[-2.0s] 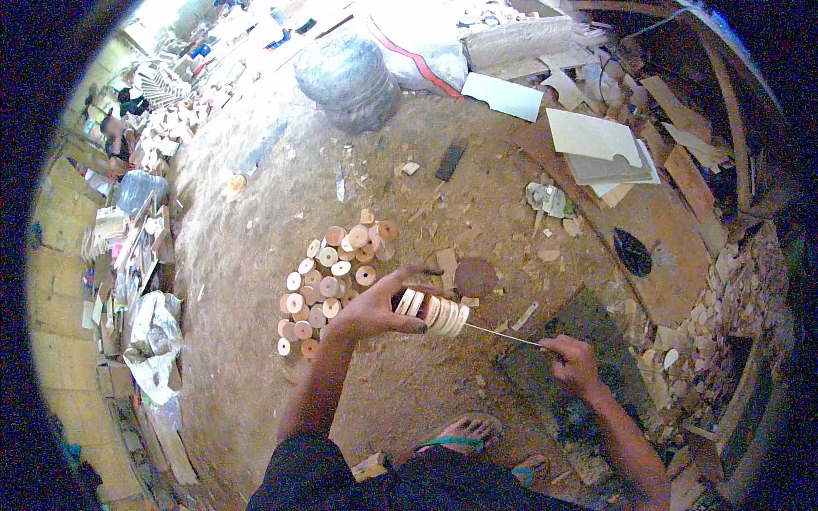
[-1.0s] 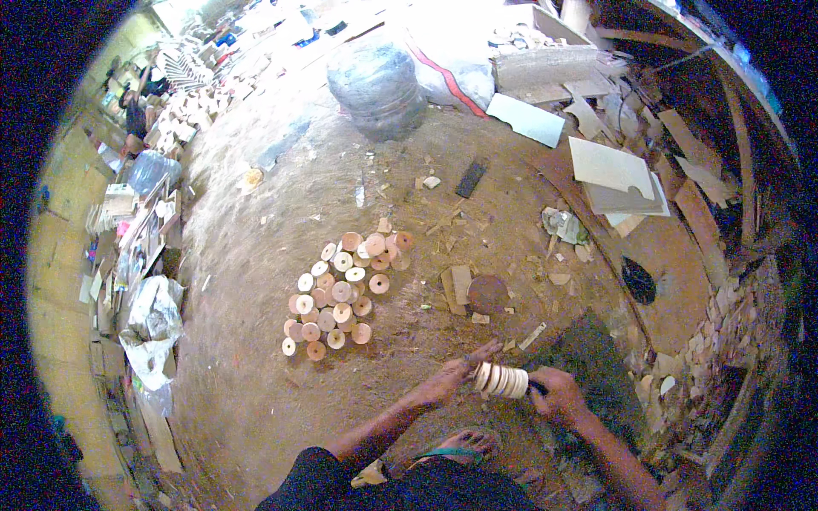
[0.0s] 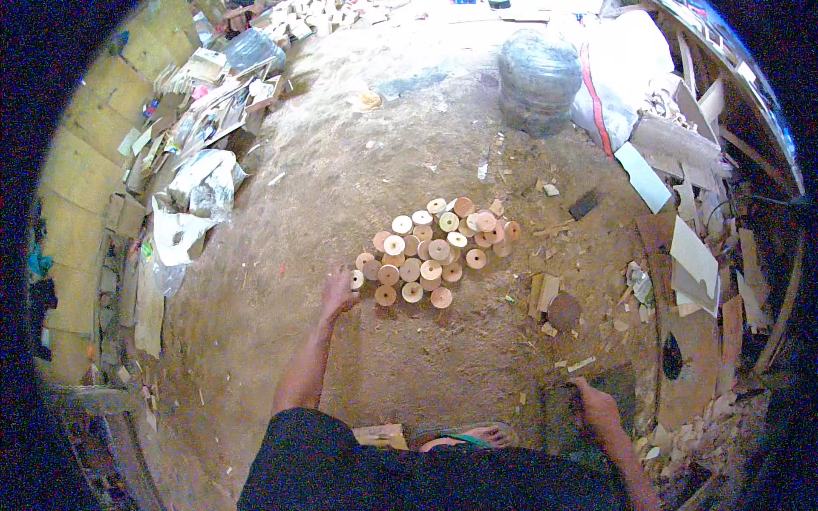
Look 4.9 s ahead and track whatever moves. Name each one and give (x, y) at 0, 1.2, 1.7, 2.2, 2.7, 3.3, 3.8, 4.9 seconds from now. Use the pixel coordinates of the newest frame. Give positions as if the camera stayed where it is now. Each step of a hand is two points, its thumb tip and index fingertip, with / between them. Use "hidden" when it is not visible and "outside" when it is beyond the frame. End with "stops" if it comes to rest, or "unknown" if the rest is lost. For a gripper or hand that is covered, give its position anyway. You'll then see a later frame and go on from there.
thin metal rod with black handle: (571, 391) (565, 417) (568, 419) (567, 410) (512, 368) (500, 379) (499, 381) (501, 385)
stack of wooden discs: hidden (367, 261) (369, 263) (398, 287) (444, 338) (434, 346) (437, 349) (463, 366)
left hand: (361, 288)/(353, 274) (375, 278)/(376, 260) (374, 279)/(371, 253) (401, 301)/(395, 277) (444, 341)/(459, 319) (439, 351)/(453, 330) (445, 354)/(456, 334) (441, 346)/(467, 330)
right hand: (576, 407)/(573, 385) (566, 423)/(568, 411) (568, 423)/(570, 412) (570, 421)/(570, 407) (546, 412)/(533, 377) (539, 417)/(524, 385) stops

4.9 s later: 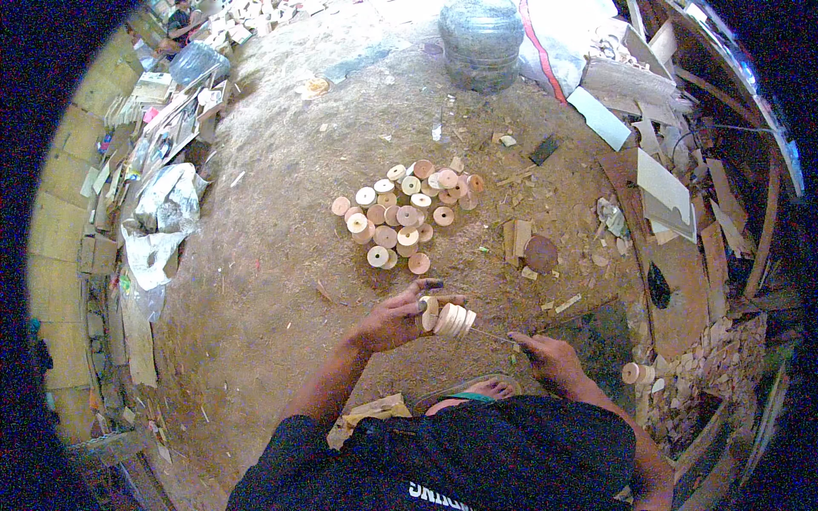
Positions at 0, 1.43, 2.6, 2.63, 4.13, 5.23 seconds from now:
thin metal rod with black handle: (491, 335) (492, 332) (511, 349) (512, 350) (523, 347) (526, 349)
stack of wooden discs: (447, 318) (609, 368) stops
left hand: (421, 300)/(446, 283) (466, 326)/(479, 285) (426, 185)/(419, 166) (431, 187)/(424, 166) (422, 263)/(424, 240) (415, 265)/(417, 245)
right hand: (531, 356)/(512, 335) (523, 349)/(514, 336) (539, 360)/(535, 354) (540, 360)/(535, 355) (557, 362)/(554, 355) (563, 366)/(559, 360)

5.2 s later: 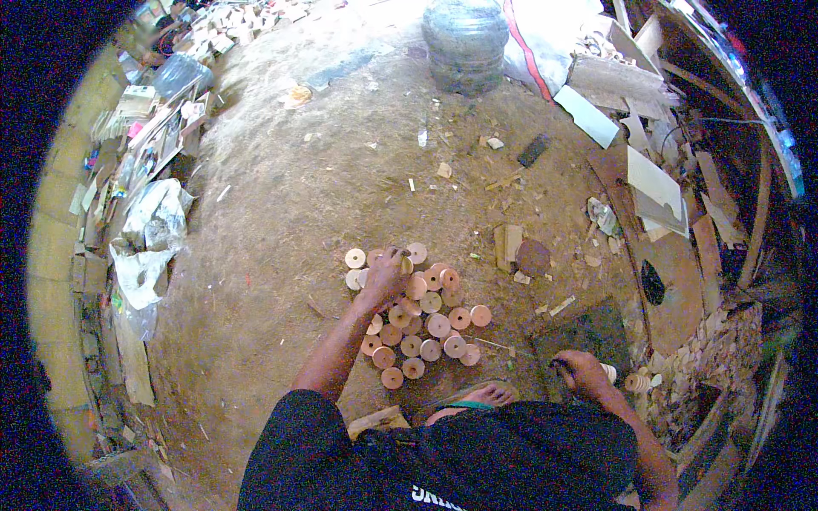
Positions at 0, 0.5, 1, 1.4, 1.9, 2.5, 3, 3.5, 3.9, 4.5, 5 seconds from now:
thin metal rod with black handle: (521, 354) (523, 352) (522, 354) (522, 350) (523, 350) (522, 345) (525, 321) (521, 337) (528, 334) (537, 338) (545, 342)
stack of wooden discs: (401, 264) (399, 258) (420, 249) (418, 282) (440, 273) (443, 273) (450, 281) (476, 307) (506, 317) (528, 330) hidden
left hand: (406, 274)/(407, 254) (404, 267)/(407, 244) (419, 261)/(427, 241) (419, 296)/(424, 275) (445, 278)/(447, 264) (438, 277)/(449, 265) (457, 290)/(459, 270) (479, 320)/(480, 286) (496, 309)/(507, 297) (524, 321)/(538, 303) (524, 314)/(537, 297)
right hand: (560, 369)/(555, 363) (558, 368)/(555, 362) (559, 371)/(555, 362) (559, 368)/(554, 359) (559, 366)/(554, 358) (559, 363)/(552, 354) (565, 352)/(560, 342) (559, 365)/(549, 348) (554, 362)/(549, 341) (538, 352)/(538, 328) (553, 365)/(555, 343)

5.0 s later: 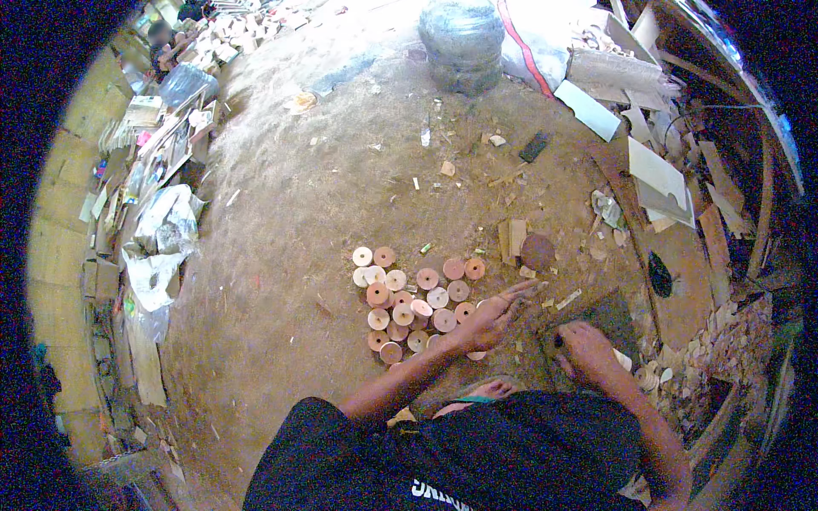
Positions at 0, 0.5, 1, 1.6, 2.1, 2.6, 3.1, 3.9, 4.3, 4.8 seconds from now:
thin metal rod with black handle: (551, 335) (544, 325) (543, 325) (540, 329) (539, 330) (539, 331) (540, 330) (540, 331) (537, 328) (537, 324)
stack of wooden discs: hidden (382, 252) (381, 255) (379, 265) (368, 260) (377, 273) (363, 257) (359, 252) (388, 267) (421, 256)
left hand: (528, 306)/(541, 289) (386, 254)/(385, 246) (393, 263)/(388, 248) (385, 275)/(387, 259) (378, 271)/(378, 260) (383, 267)/(380, 263) (374, 269)/(369, 254) (363, 259)/(365, 244) (391, 277)/(389, 259) (433, 267)/(431, 251)
right hand: (560, 358)/(561, 336) (574, 336)/(573, 321) (572, 338)/(571, 327) (569, 342)/(567, 333) (569, 343)/(567, 335) (568, 345)/(566, 337) (568, 345)/(566, 337) (568, 350)/(565, 342) (566, 352)/(562, 341) (566, 356)/(560, 336)

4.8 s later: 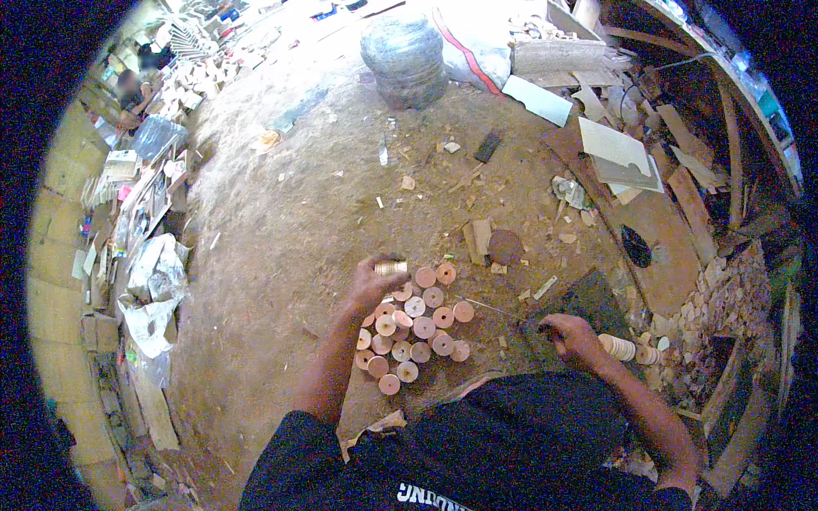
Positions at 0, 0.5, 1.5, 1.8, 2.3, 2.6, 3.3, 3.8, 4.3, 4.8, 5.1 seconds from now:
thin metal rod with black handle: (514, 317) (513, 313) (517, 322) (522, 325) (536, 328) (554, 335) (560, 321) (565, 312) (565, 322) stops
stack of wooden discs: (391, 270) (438, 289) (478, 305) (489, 314) (516, 316) (540, 332) hidden hidden (630, 353) stops
stack of wooden discs: hidden hidden hidden hidden hidden hidden hidden hidden (456, 352) (456, 348) (441, 341)
left hand: (404, 279)/(400, 264) (444, 299)/(447, 273) (467, 319)/(477, 276) (471, 314)/(481, 275) (490, 305)/(499, 292) (515, 321)/(532, 295) (518, 302)/(537, 281) (476, 311)/(483, 299) (461, 349)/(473, 343) (460, 353)/(468, 338) (443, 351)/(455, 336)
right hand: (548, 343)/(539, 325) (558, 341)/(541, 326) (557, 348)/(546, 333) (558, 346)/(549, 333) (560, 347)/(550, 331) (569, 326)/(571, 301) (565, 363)/(562, 340) (579, 329)/(576, 313) (578, 337)/(576, 322) (576, 340)/(573, 327) (575, 340)/(572, 328)

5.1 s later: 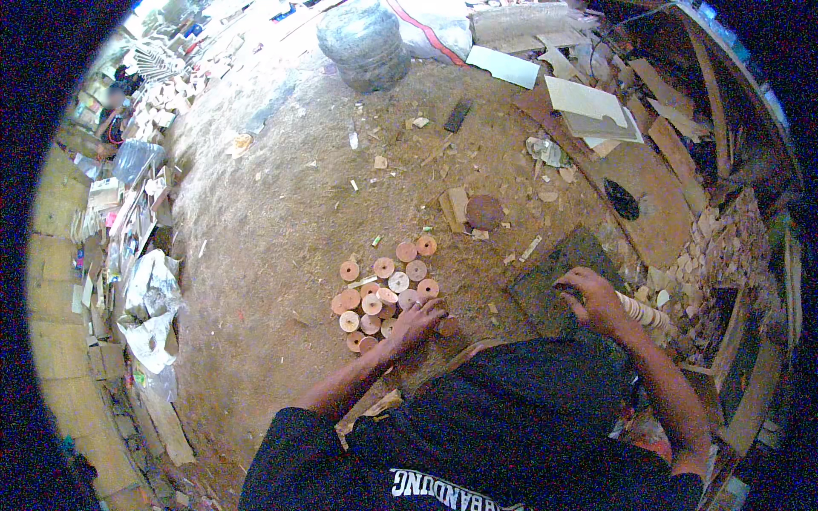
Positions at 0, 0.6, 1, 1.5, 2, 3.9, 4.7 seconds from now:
thin metal rod with black handle: (550, 284) (548, 287) (548, 290) (548, 293) (546, 291) (510, 282) (507, 279)
stack of wooden discs: (432, 316) (436, 320) (445, 323) (440, 324) (430, 307) (420, 261) (423, 252)
left hand: (435, 326)/(445, 309) (443, 327)/(450, 308) (451, 325)/(464, 311) (444, 332)/(456, 319) (435, 315)/(448, 300) (433, 272)/(427, 252) (434, 262)/(427, 235)

